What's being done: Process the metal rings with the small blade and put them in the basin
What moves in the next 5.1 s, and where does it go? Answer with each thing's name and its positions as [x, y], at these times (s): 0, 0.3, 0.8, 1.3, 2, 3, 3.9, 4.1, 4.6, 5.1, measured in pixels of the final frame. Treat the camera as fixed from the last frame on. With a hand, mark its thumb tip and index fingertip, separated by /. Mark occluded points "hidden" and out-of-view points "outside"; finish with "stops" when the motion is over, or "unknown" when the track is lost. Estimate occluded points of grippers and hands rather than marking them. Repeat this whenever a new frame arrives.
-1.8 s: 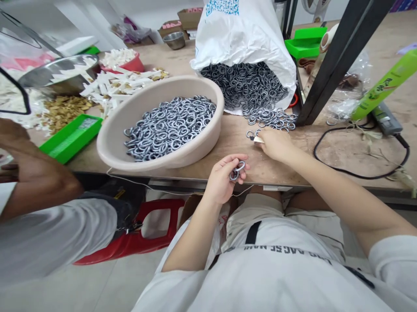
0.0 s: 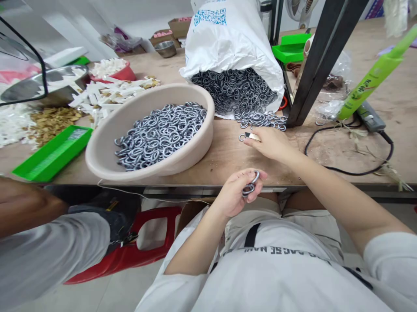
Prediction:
small blade with pale handle: [253, 136] [242, 135] [268, 155] [277, 160] [277, 155] [254, 170] [260, 154] [271, 154] [274, 166] [274, 138]
bunch of metal rings: [250, 185] [227, 179] [256, 179] [259, 181] [259, 180] [248, 175] [250, 172] [254, 176] [262, 177] [259, 182]
metal ring: [242, 138] [248, 145] [259, 160] [260, 168] hidden hidden hidden hidden hidden hidden
left hand: [258, 173]/[265, 177] [229, 160]/[235, 167] [257, 154]/[263, 170] [265, 161]/[263, 177] [259, 160]/[260, 181] [250, 161]/[252, 178] [250, 150]/[254, 164] [256, 155]/[259, 171] [264, 160]/[264, 176] [263, 169]/[262, 186]
right hand: [246, 141]/[253, 142] [240, 139]/[244, 139] [259, 156]/[257, 156] [265, 161]/[267, 167] [268, 160]/[270, 169] [256, 166]/[266, 178] [253, 156]/[252, 161] [261, 160]/[256, 166] [269, 170]/[274, 178] [265, 142]/[271, 149]

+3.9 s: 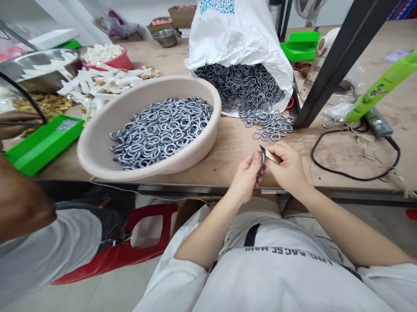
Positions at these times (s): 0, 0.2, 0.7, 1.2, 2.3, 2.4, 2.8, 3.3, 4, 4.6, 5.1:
small blade with pale handle: [270, 155] [284, 157] [286, 170] [283, 139] [282, 166] [284, 166] [275, 180] [284, 144] [284, 148] [288, 159] [280, 175]
bunch of metal rings: [259, 174] [264, 179] [273, 181] [271, 186] [268, 187] [269, 187] [263, 186] [263, 191] [255, 176] [267, 192] [269, 193]
metal ring: hidden hidden hidden hidden [271, 138] [271, 138] [271, 138] [271, 138] [270, 153] [275, 169] [278, 168]
left hand: [261, 151]/[263, 166] [268, 157]/[268, 173] [278, 163]/[274, 179] [276, 173]/[274, 190] [270, 168]/[271, 186] [270, 168]/[272, 186] [265, 164]/[265, 183] [267, 172]/[265, 193] [258, 154]/[265, 159] [277, 166]/[272, 181] [278, 168]/[273, 181]
right hand: [263, 158]/[261, 162] [272, 162]/[266, 168] [282, 173]/[285, 182] [274, 142]/[278, 150] [272, 176]/[273, 174] [271, 177]/[273, 174] [272, 184]/[277, 189] [284, 143]/[286, 158] [272, 145]/[269, 149] [279, 166]/[277, 173] [277, 179]/[288, 186]

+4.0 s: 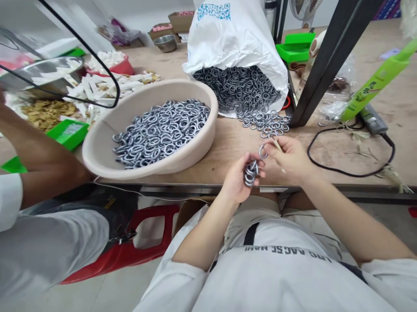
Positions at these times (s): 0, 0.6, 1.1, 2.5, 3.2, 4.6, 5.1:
small blade with pale handle: [278, 146] [280, 156] [274, 172] [269, 164] [271, 172] [275, 162] [271, 174]
bunch of metal rings: [250, 173] [261, 187] [263, 188] [258, 182] [261, 185] [260, 182] [261, 186]
metal ring: [264, 151] [268, 166] [271, 164] hidden hidden hidden hidden
left hand: [252, 152]/[260, 157] [269, 162]/[266, 178] [271, 165]/[267, 177] [262, 158]/[263, 173] [268, 160]/[266, 176] [267, 160]/[267, 173] [270, 166]/[266, 180]
right hand: [265, 143]/[263, 147] [271, 163]/[271, 170] [270, 175]/[282, 182] [267, 166]/[277, 176] [269, 175]/[281, 183] [265, 167]/[266, 154] [272, 180]/[275, 182]

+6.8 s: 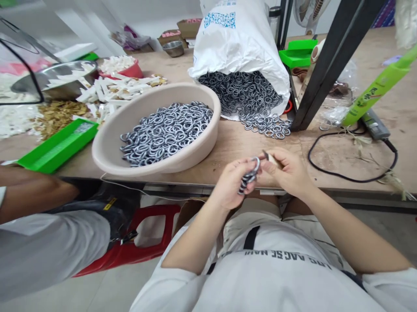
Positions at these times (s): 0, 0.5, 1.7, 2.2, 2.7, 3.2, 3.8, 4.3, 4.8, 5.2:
small blade with pale handle: [271, 159] [283, 157] [287, 156] [290, 153] [286, 159] [288, 159] [272, 174] [268, 151] [272, 157] [272, 166]
bunch of metal rings: hidden hidden hidden hidden [269, 165] [268, 170] [269, 170] [257, 174] [258, 183] [261, 185]
metal ring: hidden hidden hidden hidden [258, 154] [258, 154] [258, 154] [258, 154] [259, 168] [263, 167]
right hand: [262, 163]/[260, 160] [274, 158]/[275, 161] [281, 156]/[282, 163] [283, 155]/[283, 160] [272, 159]/[269, 163] [275, 161]/[271, 162] [270, 179]/[280, 188] [263, 153]/[268, 154] [261, 159]/[263, 166] [260, 171]/[262, 168]

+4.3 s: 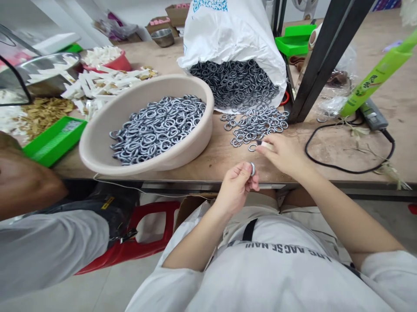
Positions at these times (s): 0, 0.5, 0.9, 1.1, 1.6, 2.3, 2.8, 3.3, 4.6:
small blade with pale handle: [265, 145] [268, 151] [267, 160] [271, 163] [267, 173] [267, 138] [280, 149] [285, 152] [275, 144]
bunch of metal rings: [252, 169] [254, 178] [257, 180] [258, 169] [264, 169] [244, 170] [252, 170] [261, 171] [247, 161]
metal ring: [252, 148] [254, 163] [259, 162] [258, 165] [264, 165] hidden hidden hidden hidden
left hand: [255, 163]/[255, 173] [250, 154]/[260, 166] [257, 157]/[260, 176] [258, 156]/[258, 176] [265, 160]/[261, 177] [249, 158]/[254, 156] [264, 154]/[265, 168] [266, 158]/[263, 176] [259, 156]/[259, 159]
right hand: [259, 147]/[264, 148] [257, 153]/[259, 160] [256, 165]/[258, 163] [266, 166]/[270, 172] [268, 176]/[281, 187] [266, 141]/[270, 140] [265, 153]/[266, 157] [275, 154]/[273, 162] [268, 147]/[272, 153]

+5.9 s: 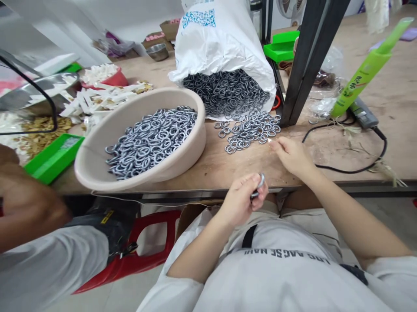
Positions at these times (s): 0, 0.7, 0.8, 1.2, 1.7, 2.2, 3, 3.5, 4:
small blade with pale handle: [270, 140] [271, 136] [272, 139] [270, 157] [271, 154] [269, 157] [267, 161] [257, 178] [267, 148]
bunch of metal rings: [257, 186] [242, 176] [244, 174] [256, 177] [251, 181] [248, 185] [253, 185] [249, 183] [259, 200]
metal ring: hidden [265, 144] [265, 146] [258, 163] [253, 166] [253, 170] hidden hidden hidden
left hand: [261, 174]/[260, 191] [244, 157]/[246, 168] [246, 156]/[249, 164] [259, 157]/[261, 169] [253, 159]/[255, 176] [254, 168]/[254, 185] [254, 167]/[256, 177] [250, 164]/[251, 180] [257, 177]/[256, 196]
right hand: [268, 144]/[276, 153] [265, 142]/[268, 143] [265, 143]/[268, 146] [259, 158]/[257, 159] [261, 163]/[257, 164] [260, 165]/[268, 176] [255, 166]/[259, 169] [256, 181]/[260, 185] [265, 153]/[272, 164]

